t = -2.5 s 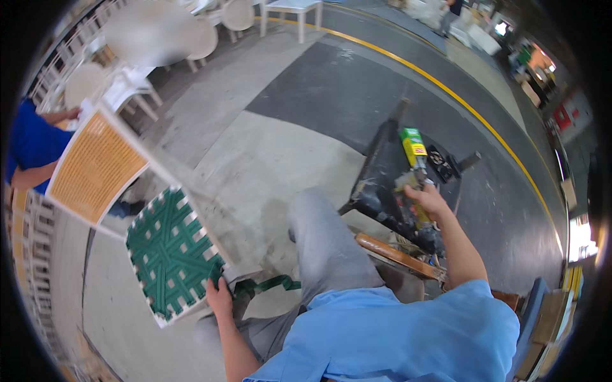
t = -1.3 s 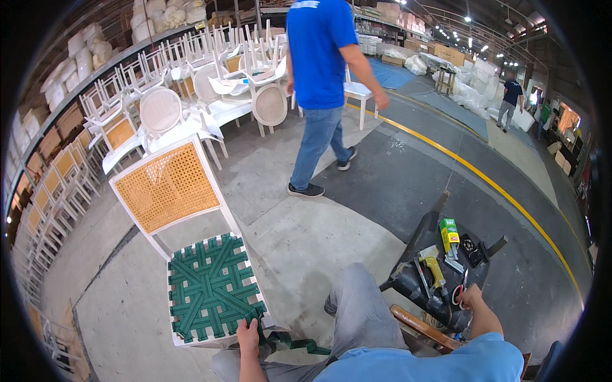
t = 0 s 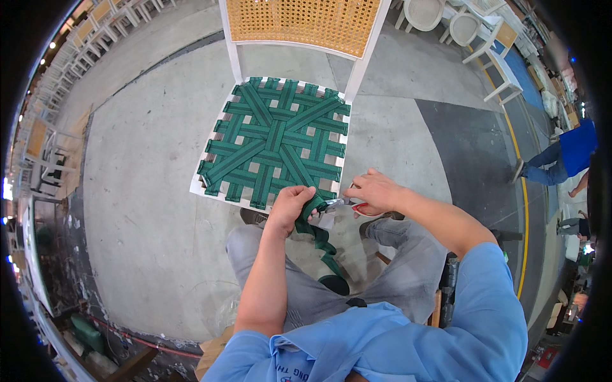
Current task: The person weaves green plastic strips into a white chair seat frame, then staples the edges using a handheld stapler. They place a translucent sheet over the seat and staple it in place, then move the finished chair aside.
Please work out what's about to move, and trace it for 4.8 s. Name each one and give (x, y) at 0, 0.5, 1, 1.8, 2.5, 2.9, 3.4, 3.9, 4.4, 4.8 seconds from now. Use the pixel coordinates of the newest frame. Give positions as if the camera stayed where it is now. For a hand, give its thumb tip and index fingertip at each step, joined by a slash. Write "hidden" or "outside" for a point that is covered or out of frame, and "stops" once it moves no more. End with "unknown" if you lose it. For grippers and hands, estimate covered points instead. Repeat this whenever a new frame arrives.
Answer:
red-handled scissors: (346, 203) (346, 209) (457, 241) (467, 319) (467, 322) (467, 322) hidden hidden hidden hidden
green webbing strap roll: (327, 256) (332, 255) (337, 258) (342, 266) (336, 263) (332, 262) (332, 262) (332, 262) hidden hidden
white cane-back chair with green woven seat: (275, 138) (275, 138) (275, 138) (275, 138) (275, 138) (275, 138) (275, 138) (275, 138) (266, 150) (268, 153)
left hand: (314, 186)/(317, 197) (317, 193)/(317, 204) (334, 228)/(336, 231) (359, 266)/(356, 268) (339, 248)/(339, 235) (283, 246)/(280, 232) (285, 244)/(282, 236) (303, 252)/(295, 240) (284, 244)/(278, 238) (277, 244)/(270, 234)
right hand: (358, 212)/(348, 198) (348, 214)/(336, 203) (447, 247)/(459, 234) (462, 320)/(465, 323) (465, 274)/(475, 266) (407, 233)/(419, 214) (411, 234)/(419, 217) (381, 218)/(388, 204) (329, 156)/(335, 174) (327, 152)/(328, 168)

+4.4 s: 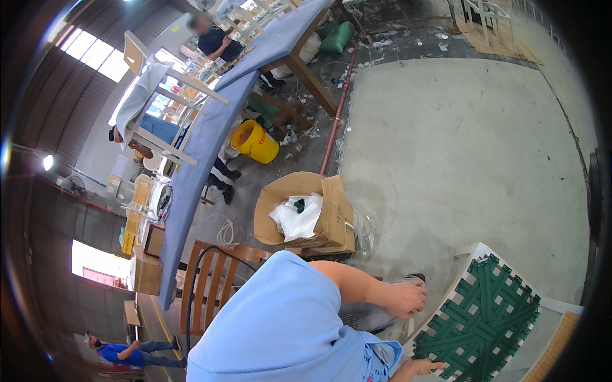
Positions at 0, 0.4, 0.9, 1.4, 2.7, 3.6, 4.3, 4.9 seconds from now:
white cane-back chair with green woven seat: (480, 320) (479, 323) (474, 323) (467, 320) (437, 347) stops
translucent white fabric sheet: (298, 220) (298, 220) (298, 220) (306, 219) (260, 198) (381, 267) (383, 270) (384, 276)
left hand: (409, 315)/(415, 311) (411, 312)/(421, 308) (307, 184)/(308, 182) (300, 226)/(296, 226) (254, 167)/(260, 173) (373, 280)/(379, 275) (241, 173)/(229, 159) (244, 169)/(230, 154)
right hand: (449, 362)/(435, 357) (452, 362)/(442, 354) (440, 354)/(436, 341) (438, 360)/(435, 349) (433, 356)/(440, 365) (378, 285)/(385, 278) (383, 290)/(386, 280) (385, 297)/(391, 285)

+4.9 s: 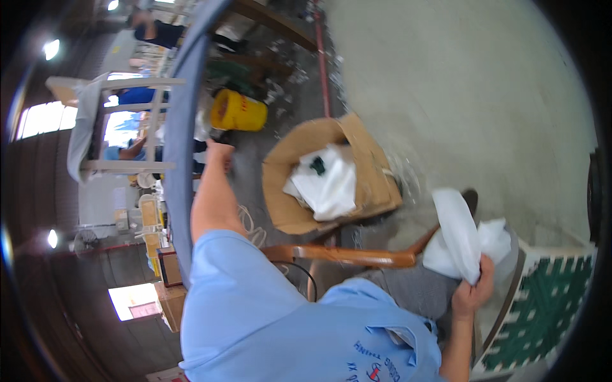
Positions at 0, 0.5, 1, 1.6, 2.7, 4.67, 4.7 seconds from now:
translucent white fabric sheet: (463, 241) (462, 244) (484, 273) (473, 271) (465, 258) (495, 338) (495, 340)
left hand: (227, 152)/(203, 141) (435, 219)/(451, 177) (214, 160)/(196, 158) (461, 235)/(464, 196) (448, 254)/(447, 250) (554, 247)/(547, 234) (555, 250)/(548, 236)
right hand: (473, 272)/(480, 256) (483, 268)/(488, 255) (497, 319)/(505, 318) (482, 297)/(493, 282) (451, 328)/(468, 310) (494, 358)/(492, 354) (495, 359)/(493, 355)

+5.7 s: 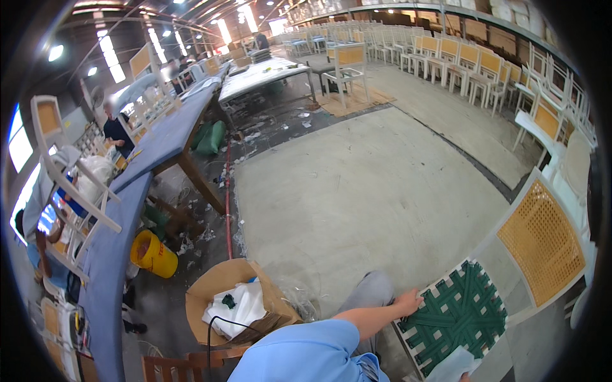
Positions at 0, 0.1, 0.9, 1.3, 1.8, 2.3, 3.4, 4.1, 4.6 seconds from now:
translucent white fabric sheet: (453, 367) (452, 365) (413, 334) (398, 350) (417, 337) (422, 313) (507, 283) (481, 317) (447, 342)
left hand: (426, 294)/(419, 287) (421, 301)/(417, 286) (419, 316)/(422, 310) (425, 342)/(432, 335) (428, 320)/(432, 315) (428, 275)/(430, 270) (509, 206)/(506, 195) (423, 315)/(428, 313) (399, 323)/(406, 320)
right hand: (464, 366)/(461, 367) (464, 370)/(466, 372) (441, 340)/(454, 332) (429, 354)/(455, 323) (460, 329)/(460, 324) (492, 318)/(493, 308) unknown

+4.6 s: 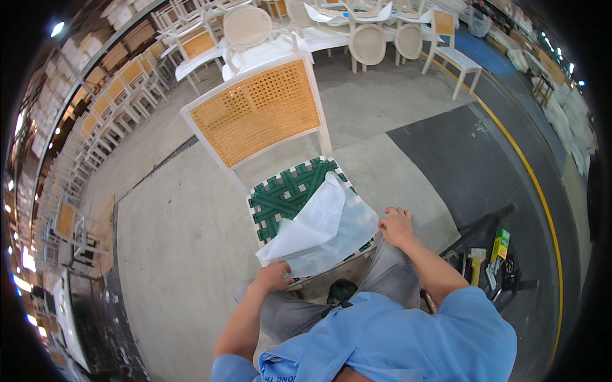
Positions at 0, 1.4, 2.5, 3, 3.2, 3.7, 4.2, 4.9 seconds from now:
translucent white fabric sheet: (320, 229) (318, 233) (329, 219) (331, 211) (307, 217) (313, 219) (314, 222) (326, 213)
left hand: (291, 278)/(289, 270) (316, 209)/(317, 199) (316, 162)/(311, 155) (321, 245)/(314, 225) (316, 244)/(309, 224) (309, 253)/(302, 235) (309, 254)/(297, 238) (308, 255)/(298, 241)
right hand: (382, 228)/(380, 226) (384, 239)/(383, 239) (374, 237)/(374, 234) (372, 235)/(371, 233) (371, 235)/(371, 233) (376, 217)/(379, 217) (367, 234)/(371, 227) (360, 223)/(361, 221)

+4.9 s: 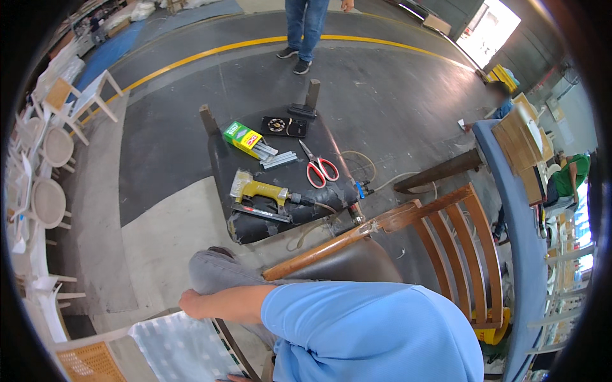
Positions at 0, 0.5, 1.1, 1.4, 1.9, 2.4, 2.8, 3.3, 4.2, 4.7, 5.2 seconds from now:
yellow pneumatic staple gun: (260, 192) (260, 192) (260, 192) (260, 192) (260, 192) (260, 192) (260, 192) (260, 192) (260, 192) (267, 189) (262, 178)
translucent white fabric sheet: (184, 351) (185, 345) (181, 339) (181, 343) (192, 356) (195, 356) (195, 356) (195, 358) stops
left hand: (227, 374)/(214, 380) (228, 372)/(214, 377) (230, 372)/(218, 378) (229, 373)/(216, 380) outside/(222, 381) outside outside outside (211, 316)/(191, 315) stops
right hand: (194, 312)/(192, 310) (198, 310)/(194, 309) (198, 304)/(192, 302) (197, 306)/(193, 304) (202, 305)/(200, 302) (195, 307)/(197, 303) (195, 308)/(198, 303) (194, 309)/(195, 303) (198, 308)/(197, 300) (243, 189)/(249, 175) (269, 191)/(266, 170)

